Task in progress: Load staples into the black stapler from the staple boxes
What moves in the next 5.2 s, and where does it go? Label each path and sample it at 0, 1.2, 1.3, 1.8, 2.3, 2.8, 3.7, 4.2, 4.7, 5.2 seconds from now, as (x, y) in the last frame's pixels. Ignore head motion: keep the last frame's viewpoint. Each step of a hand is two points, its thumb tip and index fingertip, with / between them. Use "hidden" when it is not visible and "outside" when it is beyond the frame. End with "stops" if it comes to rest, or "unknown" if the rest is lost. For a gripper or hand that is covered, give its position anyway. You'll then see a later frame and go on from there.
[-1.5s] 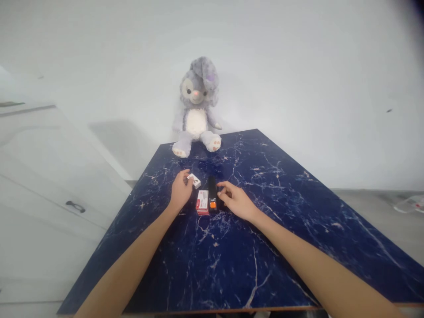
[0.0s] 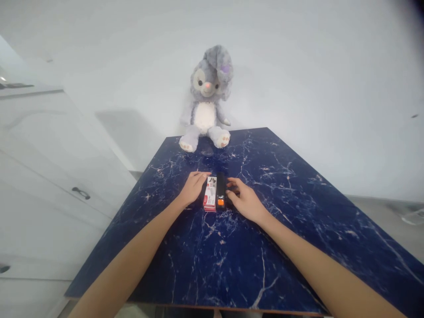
black stapler with orange tip: (221, 191) (285, 160) (294, 157) (304, 152) (301, 161) (301, 161) (301, 161) (301, 161) (297, 156) (286, 156)
small white box with black print: (212, 182) (271, 159) (280, 156) (281, 156) (281, 156) (281, 156) (281, 156) (281, 156) (281, 156) (271, 156)
red and white staple box: (210, 197) (279, 166) (290, 160) (288, 164) (288, 164) (288, 164) (288, 164) (288, 164) (288, 164) (275, 163)
left hand: (205, 175)/(212, 175) (281, 180)/(271, 153) (293, 175)/(284, 152) (257, 174)/(258, 160) (217, 195)/(208, 202) (218, 199)/(205, 207) (208, 186)/(200, 198) (209, 186)/(200, 197) (200, 188)/(189, 198) (194, 196)/(181, 205)
right hand: (229, 191)/(226, 180) (288, 159)/(287, 156) (301, 156)/(298, 155) (303, 157)/(309, 146) (253, 188)/(256, 197) (263, 193)/(267, 201) (266, 192)/(271, 198) (265, 183)/(266, 189) (308, 162)/(309, 162) (285, 161)/(283, 168)

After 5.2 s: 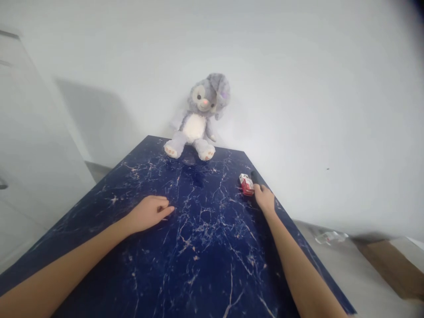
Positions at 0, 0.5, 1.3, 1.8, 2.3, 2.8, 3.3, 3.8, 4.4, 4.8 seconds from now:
black stapler with orange tip: (256, 180) (191, 176) (144, 172) (149, 173) (150, 175) (151, 176) (151, 175) (152, 176) (154, 179) (159, 180)
small white box with black print: (244, 178) (182, 172) (139, 169) (141, 168) (144, 168) stops
red and white staple box: (247, 185) (180, 181) (129, 175) (135, 173) stops
left hand: (172, 206)/(157, 214) (154, 193)/(155, 177) (140, 186)/(139, 181) (140, 185)/(141, 182) (136, 184)/(135, 180) (138, 185)/(137, 183) (136, 185)/(137, 183) (136, 187)/(137, 181) (137, 188)/(139, 177) (137, 185)/(136, 178)
right hand: (254, 184)/(251, 189) (191, 178)/(191, 183) (159, 178)/(153, 164) (162, 180)/(158, 163) (164, 177)/(159, 173) (174, 172)/(168, 166) (165, 179)/(161, 170) (176, 172)/(173, 168) (163, 180)/(162, 180) (177, 178)/(172, 174)

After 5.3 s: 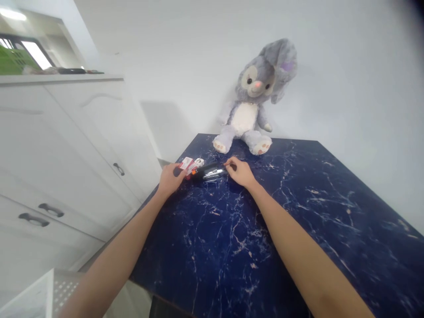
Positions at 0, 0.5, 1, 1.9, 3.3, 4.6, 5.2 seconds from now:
red and white staple box: (186, 163) (186, 170) (182, 164) (197, 172) (189, 170) (189, 170) (204, 177)
left hand: (185, 170)/(182, 166) (180, 170)/(178, 168) (180, 165)/(179, 161) (193, 172)/(191, 172) (185, 171)/(183, 170) (184, 169)/(185, 168) (197, 175)/(198, 172)
right hand: (228, 167)/(226, 164) (231, 163)/(230, 159) (229, 158)/(228, 155) (208, 172)/(206, 171) (213, 179)/(205, 174) (208, 179)/(203, 174) (217, 170)/(218, 170)

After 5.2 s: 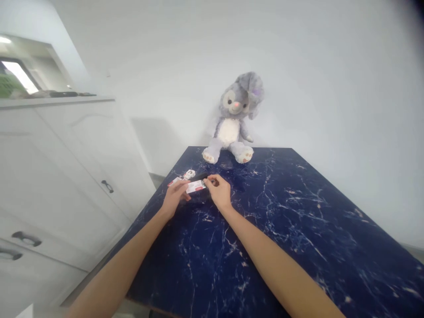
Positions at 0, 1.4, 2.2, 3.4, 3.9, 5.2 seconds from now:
red and white staple box: (195, 186) (202, 188) (199, 189) (193, 189) (178, 180) (177, 180)
left hand: (189, 185)/(190, 183) (200, 196)/(199, 188) (197, 197)/(198, 187) (193, 193)/(193, 184) (177, 182)/(177, 179) (179, 186)/(178, 179)
right hand: (207, 179)/(208, 179) (208, 182)/(204, 181) (205, 182)/(204, 182) (198, 188)/(195, 179) (214, 184)/(217, 174) (212, 185)/(215, 176)

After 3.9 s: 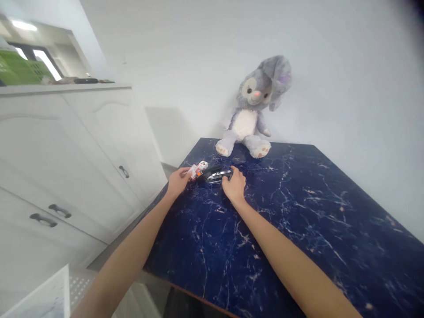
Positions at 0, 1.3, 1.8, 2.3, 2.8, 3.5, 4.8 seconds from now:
left hand: (191, 172)/(190, 169) (192, 176)/(191, 169) (194, 180)/(194, 170) (202, 181)/(201, 170) (202, 186)/(199, 179) (204, 187)/(202, 182) (200, 175)/(197, 166)
right hand: (227, 177)/(231, 167) (226, 178)/(229, 169) (226, 178)/(229, 170) (230, 175)/(233, 166) (231, 178)/(230, 167) (223, 182)/(222, 169) (227, 175)/(230, 165)

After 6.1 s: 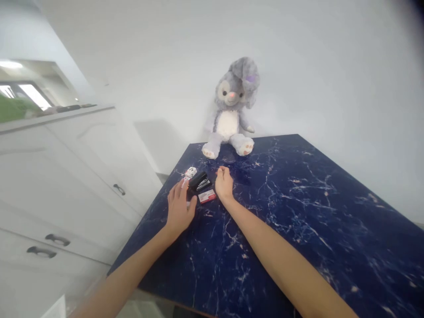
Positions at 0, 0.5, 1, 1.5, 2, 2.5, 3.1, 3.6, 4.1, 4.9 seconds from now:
black stapler with orange tip: (199, 183) (197, 181) (225, 205) (227, 208) (224, 209) (216, 211) stops
small white box with black print: (191, 171) (197, 172) (226, 194) (231, 192) stops
red and white staple box: (185, 182) (198, 230) (198, 230) (198, 230) (198, 230) (194, 229) (219, 205) (217, 206) (205, 198) (205, 198)
left hand: (191, 193)/(188, 178) (192, 176)/(197, 174) (213, 193)/(219, 191) (211, 209)/(215, 206) (214, 216)/(217, 202) (206, 200)/(211, 197) (199, 192)/(205, 189) (207, 202)/(210, 200) (194, 190)/(198, 192) (205, 198)/(205, 194)
right hand: (221, 169)/(218, 168) (220, 168)/(217, 168) (235, 183)/(226, 190) (234, 213)/(238, 209) (240, 215)/(241, 213) (209, 246)/(202, 230) (225, 219)/(223, 206) (224, 218)/(224, 202) (229, 211)/(227, 199) (230, 212)/(236, 194)

